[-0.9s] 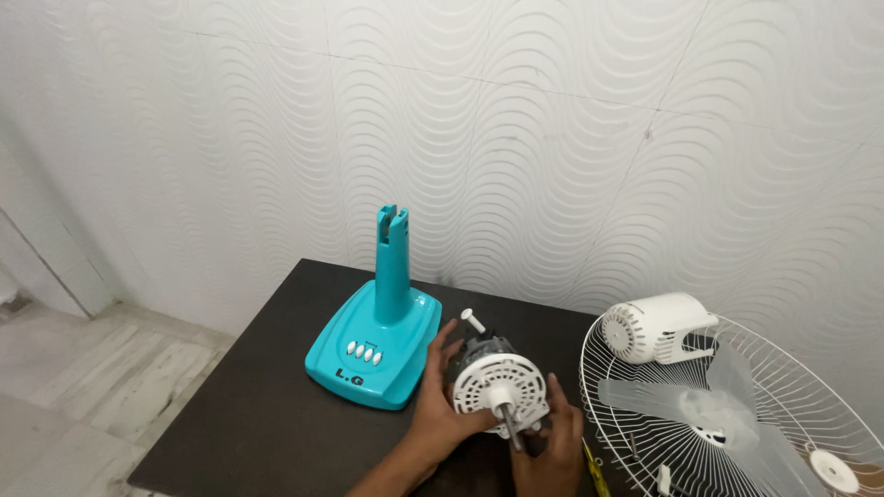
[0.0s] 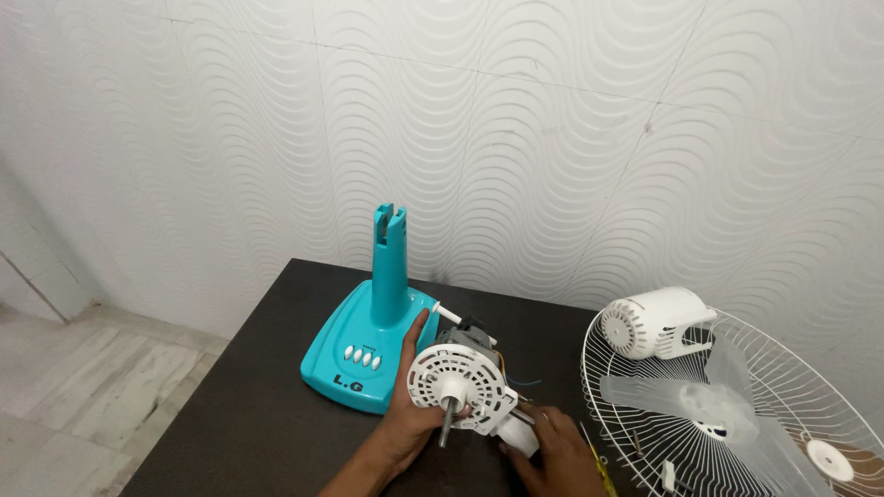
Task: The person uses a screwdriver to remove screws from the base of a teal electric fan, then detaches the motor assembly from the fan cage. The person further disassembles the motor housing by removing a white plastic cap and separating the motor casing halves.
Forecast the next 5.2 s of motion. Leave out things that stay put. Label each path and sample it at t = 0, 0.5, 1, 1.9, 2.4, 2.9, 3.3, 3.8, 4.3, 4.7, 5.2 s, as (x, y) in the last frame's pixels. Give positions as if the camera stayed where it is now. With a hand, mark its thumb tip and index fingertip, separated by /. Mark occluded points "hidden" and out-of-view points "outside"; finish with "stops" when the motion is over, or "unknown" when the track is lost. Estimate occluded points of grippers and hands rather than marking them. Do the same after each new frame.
fan motor with white vented faceplate: (459, 378) (463, 387) (471, 401) (451, 392) (441, 385) (444, 393) (464, 429) (455, 408) (441, 384) (448, 411) (472, 407)
white plastic motor cover: (658, 323) (658, 323) (651, 320) (540, 385) (535, 385) (572, 347) (532, 366) (534, 360) (515, 378) (522, 416) (536, 437)
small white plastic neck bracket: (518, 433) (665, 420) (655, 441) stops
left hand: (471, 416)/(428, 310) (446, 430)/(436, 326) (429, 418)/(453, 336) (408, 405)/(446, 339) (392, 405)/(434, 328) (391, 410)/(442, 336) (408, 428)/(477, 358) (413, 401)/(470, 363) (398, 353)/(447, 352) (430, 358)/(455, 371) (427, 358)/(457, 355)
right hand: (505, 455)/(518, 394) (641, 423)/(663, 407) (655, 311)/(700, 304) (543, 341)/(541, 330) (533, 440)/(555, 358) (614, 337)/(627, 301) (577, 321)/(559, 326) (584, 310)/(552, 327) (561, 330)/(543, 347) (565, 384)/(551, 375) (584, 420)/(577, 409)

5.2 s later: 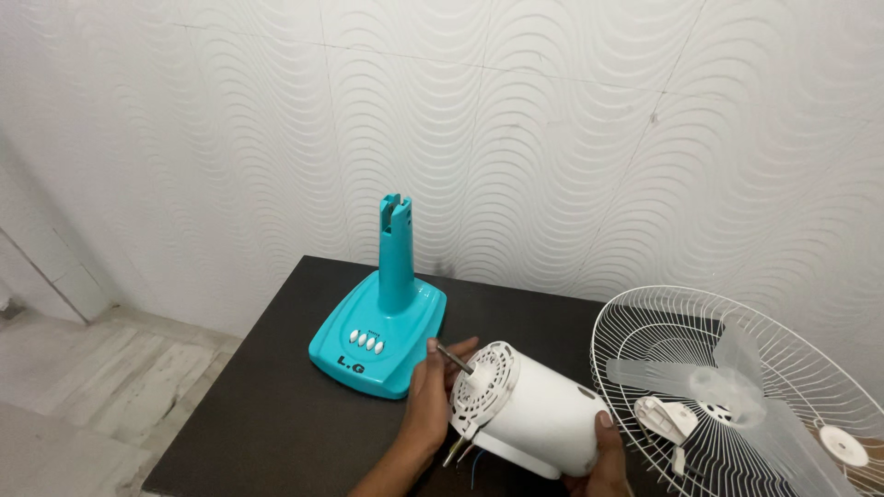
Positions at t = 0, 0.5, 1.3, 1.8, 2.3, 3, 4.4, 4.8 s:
fan motor with white vented faceplate: (485, 389) (487, 382) (446, 384) (445, 383) (471, 375) (479, 367) (507, 379) (514, 372)
white plastic motor cover: (547, 417) (545, 413) (507, 380) (499, 374) (531, 377) (530, 380) hidden hidden
left hand: (440, 340)/(469, 339) (514, 417)/(480, 342) (439, 345)/(485, 358) (432, 353)/(475, 360) (460, 369)/(478, 343) (484, 392)/(471, 332) (527, 452)/(456, 327) (512, 409)/(489, 322)
right hand: (595, 403)/(589, 394) (603, 403)/(586, 393) (532, 362)/(542, 337) (519, 354)/(531, 326) (577, 361)/(597, 356) (576, 346)/(550, 346) (545, 380)/(538, 347) (548, 373)/(541, 333)

